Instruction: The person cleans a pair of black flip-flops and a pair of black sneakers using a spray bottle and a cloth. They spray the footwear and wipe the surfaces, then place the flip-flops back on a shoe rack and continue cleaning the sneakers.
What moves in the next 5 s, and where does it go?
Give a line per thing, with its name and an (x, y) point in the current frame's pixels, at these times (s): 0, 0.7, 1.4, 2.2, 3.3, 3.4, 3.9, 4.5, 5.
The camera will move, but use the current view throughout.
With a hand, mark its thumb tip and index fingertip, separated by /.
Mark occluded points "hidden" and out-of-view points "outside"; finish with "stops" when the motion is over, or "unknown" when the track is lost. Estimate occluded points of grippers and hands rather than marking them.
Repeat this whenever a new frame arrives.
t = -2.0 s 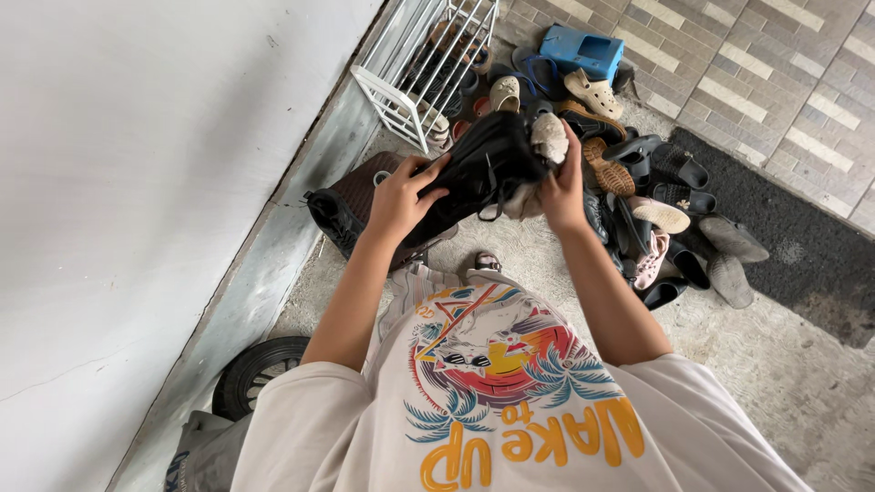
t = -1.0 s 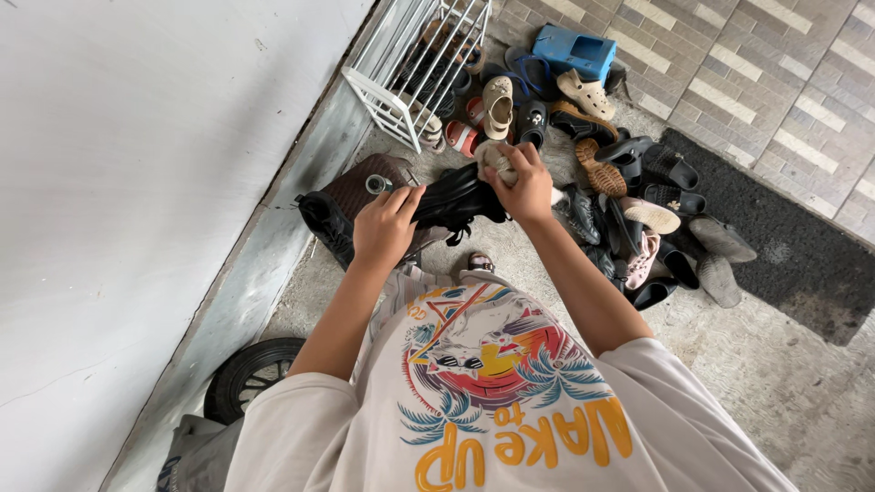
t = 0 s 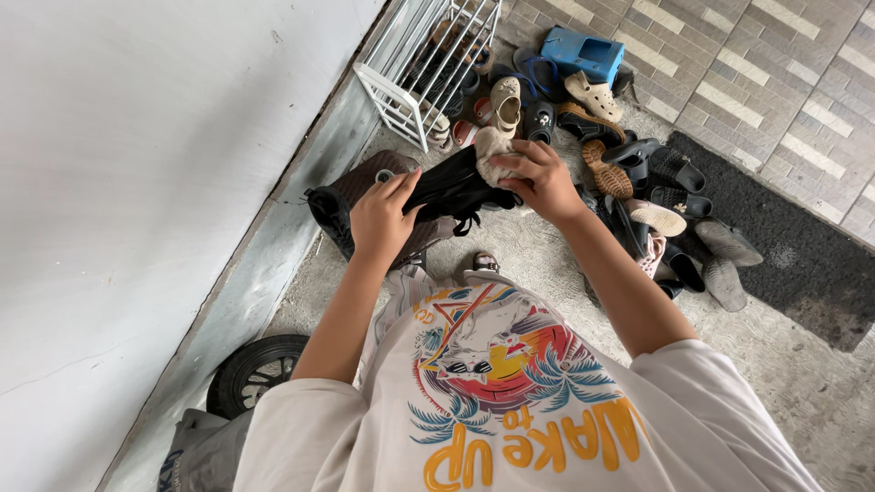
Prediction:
black sneaker: (451, 189) (450, 185) (449, 162) (470, 175) (443, 172) (436, 159) (455, 159) (432, 135) (469, 160)
off-white cleaning cloth: (494, 154) (496, 163) (502, 151) (512, 175) (478, 146) (474, 159) (498, 156) (483, 203) (516, 148)
left hand: (420, 205)/(418, 168) (421, 205)/(417, 171) (436, 192)/(428, 158) (448, 183)/(435, 162) (430, 179)/(421, 163) (422, 171)/(410, 152) (439, 173)/(423, 147) (419, 154)/(405, 134) (446, 171)/(436, 146)
right hand: (497, 184)/(493, 159) (505, 197)/(493, 181) (495, 194)/(472, 178) (530, 160)/(524, 134) (471, 159)/(490, 123) (460, 183)/(473, 148) (491, 163)/(502, 135) (475, 217)/(485, 191) (513, 140)/(518, 116)

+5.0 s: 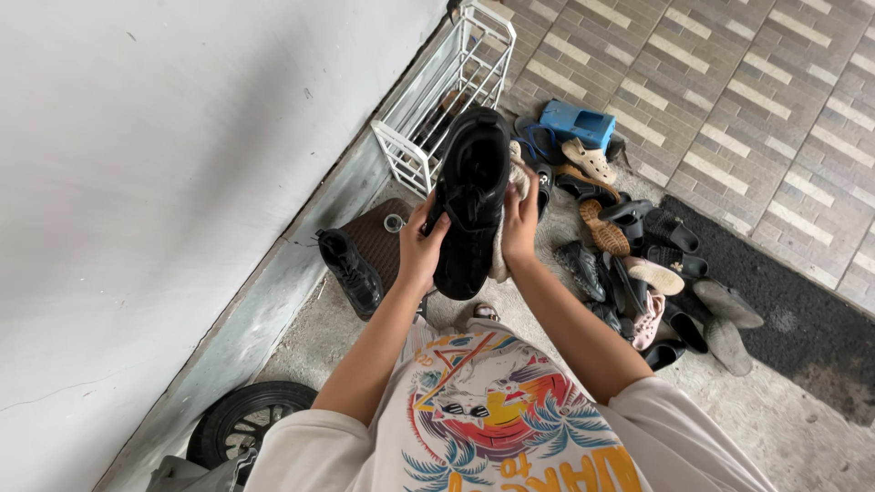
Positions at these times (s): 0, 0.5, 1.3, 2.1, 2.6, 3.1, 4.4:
black sneaker: (470, 202) (437, 181) (481, 220) (464, 223) (462, 222) stops
off-white cleaning cloth: (514, 191) (483, 217) (533, 211) (509, 196) (528, 178) (503, 177) (496, 188)
left hand: (448, 212)/(439, 189) (423, 200)/(411, 180) (466, 226)/(448, 181) (461, 236)/(453, 205) (458, 232)/(445, 202) (463, 223)/(445, 194) (454, 216)/(446, 197)
right hand: (511, 184)/(516, 163) (479, 224)/(491, 194) (521, 237)/(529, 194) (489, 234)/(502, 201) (510, 190)/(522, 173) (486, 195)/(493, 176) (483, 196)/(507, 183)

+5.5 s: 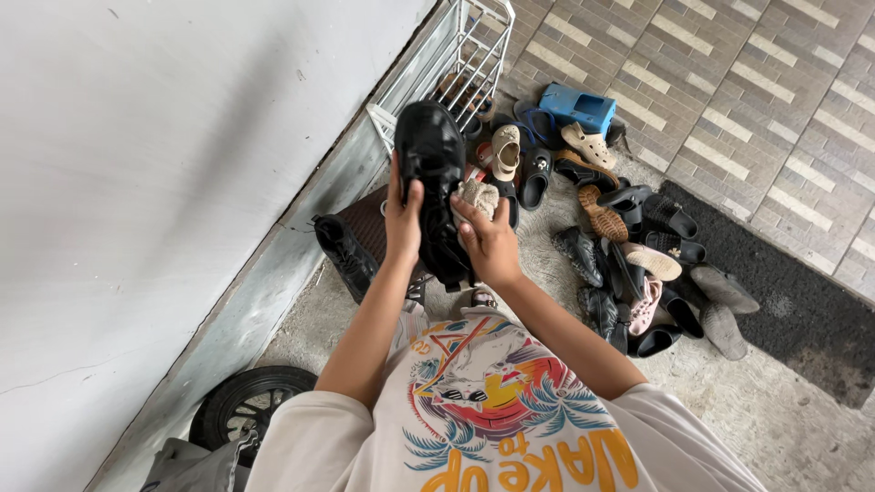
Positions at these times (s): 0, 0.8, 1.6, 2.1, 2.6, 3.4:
black sneaker: (433, 189) (432, 192) (452, 208) (402, 190) (447, 204) (428, 200)
off-white cleaning cloth: (476, 201) (464, 210) (491, 174) (465, 227) (495, 191) (461, 236)
left hand: (421, 183)/(392, 155) (422, 186)/(393, 159) (435, 201)/(415, 171) (381, 186)/(364, 166) (425, 197)/(419, 173) (403, 193)/(388, 168)
right hand: (462, 227)/(459, 198) (459, 232)/(461, 202) (499, 166)/(501, 138) (462, 235)/(458, 209) (491, 207)/(498, 175) (463, 260)/(460, 226)

